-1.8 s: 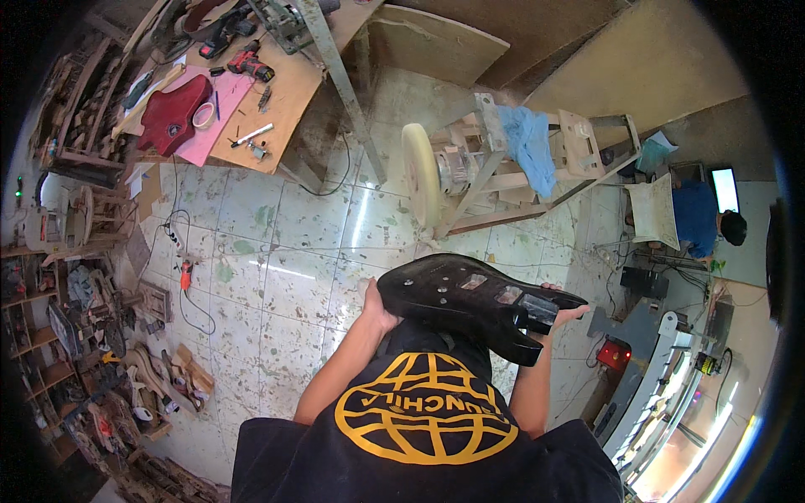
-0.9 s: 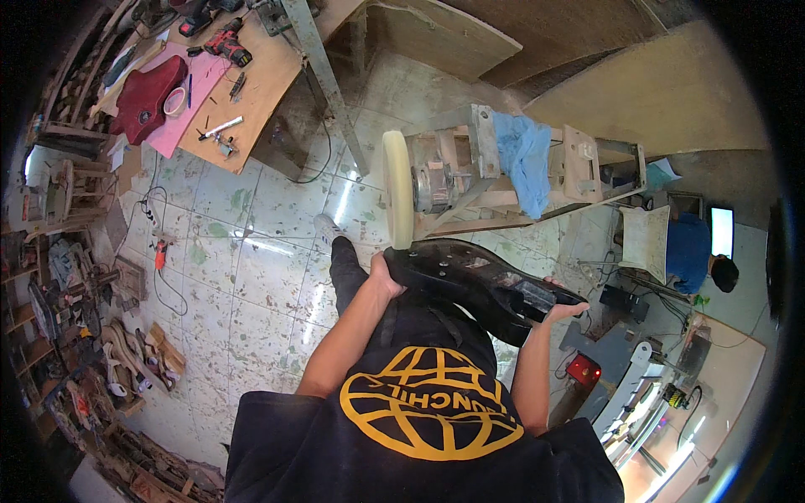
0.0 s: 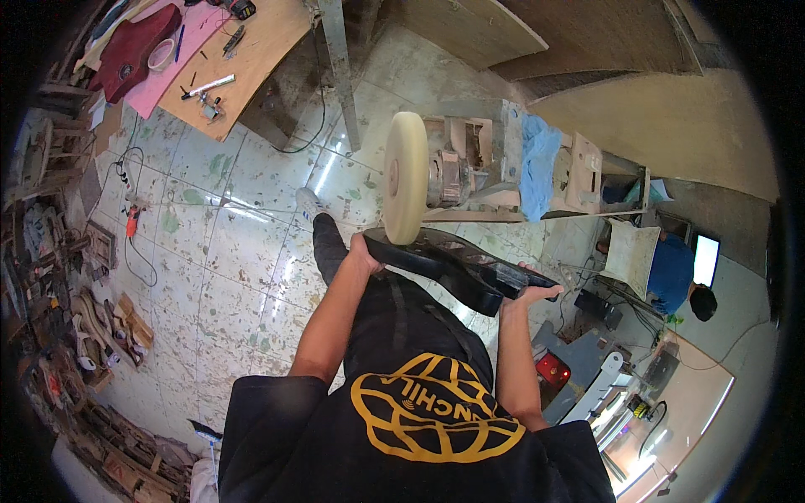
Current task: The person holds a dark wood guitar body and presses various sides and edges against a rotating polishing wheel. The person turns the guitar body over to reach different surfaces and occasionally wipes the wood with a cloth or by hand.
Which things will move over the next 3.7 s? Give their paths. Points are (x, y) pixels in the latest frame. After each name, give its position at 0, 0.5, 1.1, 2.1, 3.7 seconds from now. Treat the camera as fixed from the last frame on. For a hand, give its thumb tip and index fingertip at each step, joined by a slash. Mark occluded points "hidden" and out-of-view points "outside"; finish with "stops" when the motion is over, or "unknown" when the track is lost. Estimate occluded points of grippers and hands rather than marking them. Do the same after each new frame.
glossy black guitar body: (453, 264) (473, 276) (450, 281) (455, 290) (389, 290)
left hand: (367, 228)/(385, 227) (395, 233)/(416, 230) (360, 246)/(385, 238) (362, 253)/(391, 248) (280, 288)/(312, 273)
right hand: (564, 291)/(535, 273) (580, 318)/(553, 293) (574, 306)/(544, 273) (573, 318)/(546, 288) (514, 279)/(491, 260)

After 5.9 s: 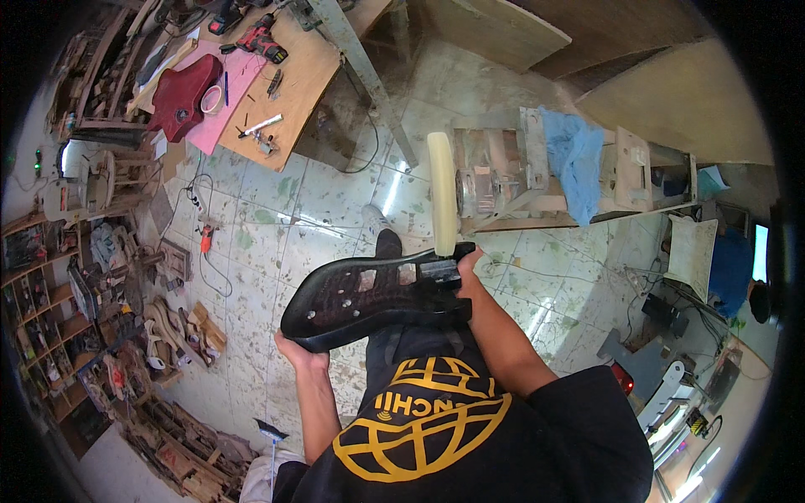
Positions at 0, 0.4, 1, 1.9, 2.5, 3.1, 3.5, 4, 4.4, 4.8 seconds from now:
glossy black guitar body: (372, 297) (366, 303) (349, 318) (437, 290) (493, 291) (517, 284) (507, 277) (500, 274) (519, 287) (497, 277)
left hand: (282, 326)/(298, 305) (279, 336)/(293, 317) (267, 351)/(281, 332) (342, 301)/(363, 287) (403, 267)/(430, 261) (437, 249)/(463, 247) (426, 244)/(449, 243) (419, 245)/(437, 241) (444, 253)/(467, 249) (415, 251)/(436, 245)

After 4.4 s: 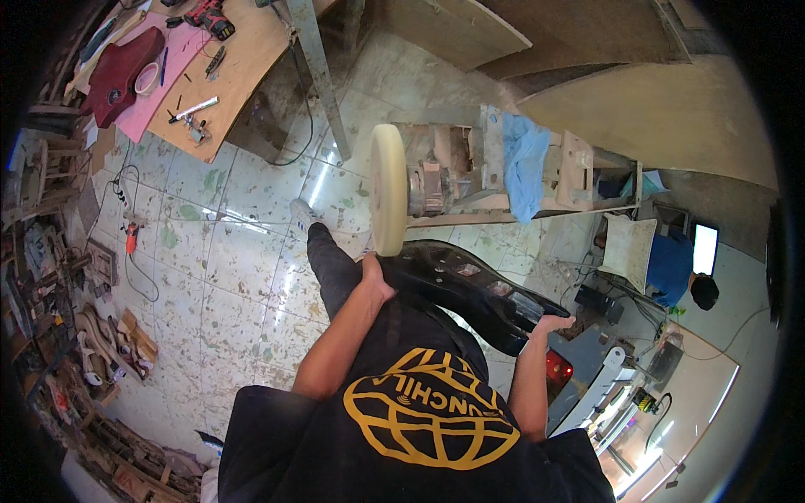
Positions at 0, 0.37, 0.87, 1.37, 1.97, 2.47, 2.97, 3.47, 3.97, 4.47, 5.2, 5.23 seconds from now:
glossy black guitar body: (462, 285) (438, 276) (430, 271) (424, 268) (400, 269) (387, 269) (387, 269) (417, 275) (447, 280) (458, 294) (401, 272) (401, 273)
left hand: (381, 251)/(406, 247) (351, 250)/(373, 244) (345, 243)/(364, 238) (339, 244)/(356, 240) (320, 245)/(334, 240) (310, 247)/(323, 243) (311, 248)/(327, 242) (331, 245)/(351, 239) (364, 243)/(385, 238) (380, 248)/(403, 245) (310, 252)/(333, 244) (310, 253)/(333, 245)
right hand: (580, 316)/(566, 292) (559, 294)/(545, 272) (545, 287)/(531, 265) (537, 280)/(521, 259) unknown

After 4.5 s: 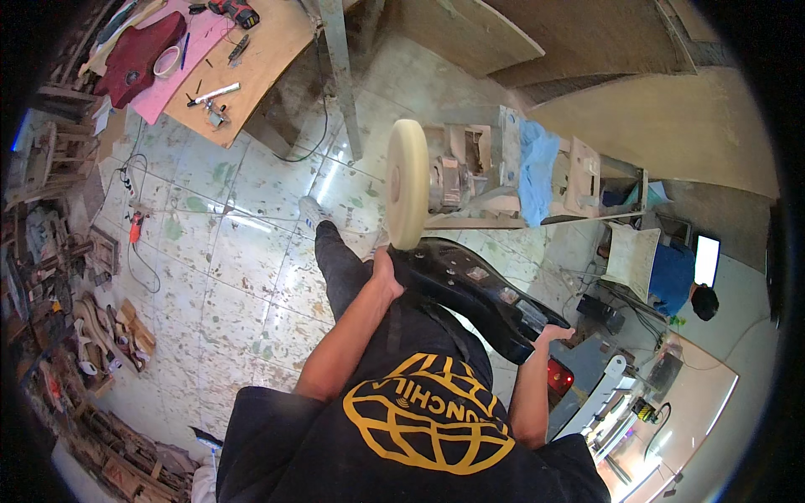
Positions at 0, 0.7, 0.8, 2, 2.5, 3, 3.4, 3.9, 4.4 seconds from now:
glossy black guitar body: (469, 292) (412, 269) (413, 270) (411, 286) (444, 301) (400, 292) (361, 280) (326, 292) (299, 314)
left hand: (393, 244)/(416, 241) (322, 245)/(346, 238) (322, 245)/(346, 239) (310, 269)/(334, 259) (343, 272)/(371, 267) (294, 289)/(320, 275) (262, 292)/(282, 275) (226, 315)/(245, 294) (206, 357)/(219, 331)

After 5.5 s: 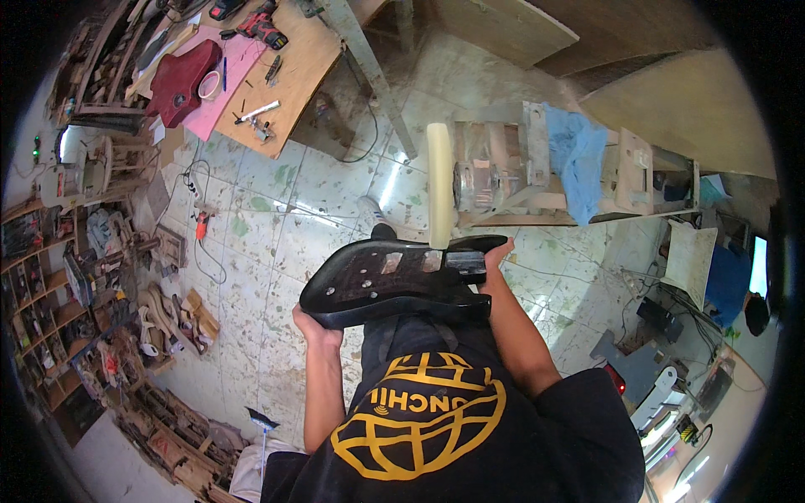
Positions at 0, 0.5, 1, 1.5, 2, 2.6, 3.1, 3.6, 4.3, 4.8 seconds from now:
glossy black guitar body: (394, 278) (433, 278) (487, 285) (486, 295) (448, 295) (398, 279) (347, 304) (280, 337) (186, 341) (222, 312)
left hand: (302, 300)/(320, 281) (337, 281)/(360, 266) (397, 254)/(423, 249) (392, 268)/(416, 261) (346, 292)/(371, 280) (297, 295)/(317, 278) (255, 337)/(268, 317) (232, 417)/(229, 393) (203, 385)/(184, 350) (194, 363)/(173, 318)
right hand: (513, 236)/(488, 222) (558, 260)/(536, 241) (604, 305)/(590, 278) (608, 311)/(594, 284) (584, 287)/(558, 262) (528, 251)/(501, 234) (471, 242)/(444, 232) (390, 203)/(344, 212) (539, 322)/(247, 245) (452, 430)/(337, 297)

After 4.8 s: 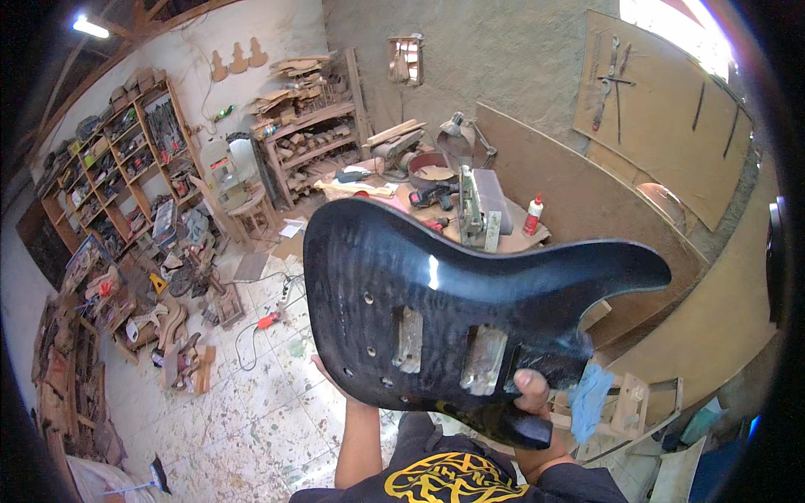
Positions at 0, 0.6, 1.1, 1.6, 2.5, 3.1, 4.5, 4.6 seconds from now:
glossy black guitar body: (440, 322) (445, 357) (448, 353) (465, 359) (475, 356) (490, 353) (607, 416) (602, 406)
left hand: (312, 357)/(333, 323) (407, 306)/(374, 290) (566, 340)/(542, 253) (409, 292)/(403, 285) (543, 341)/(522, 292) (423, 340)/(410, 327) (510, 432)/(552, 390) (518, 384)/(540, 356)
right hand: (539, 362)/(504, 329) (474, 389)/(474, 365) (490, 373)/(494, 349) (511, 380)/(507, 365) (508, 382)/(515, 357) (537, 367)/(536, 353) (602, 433)/(625, 426) (601, 437)/(627, 429)

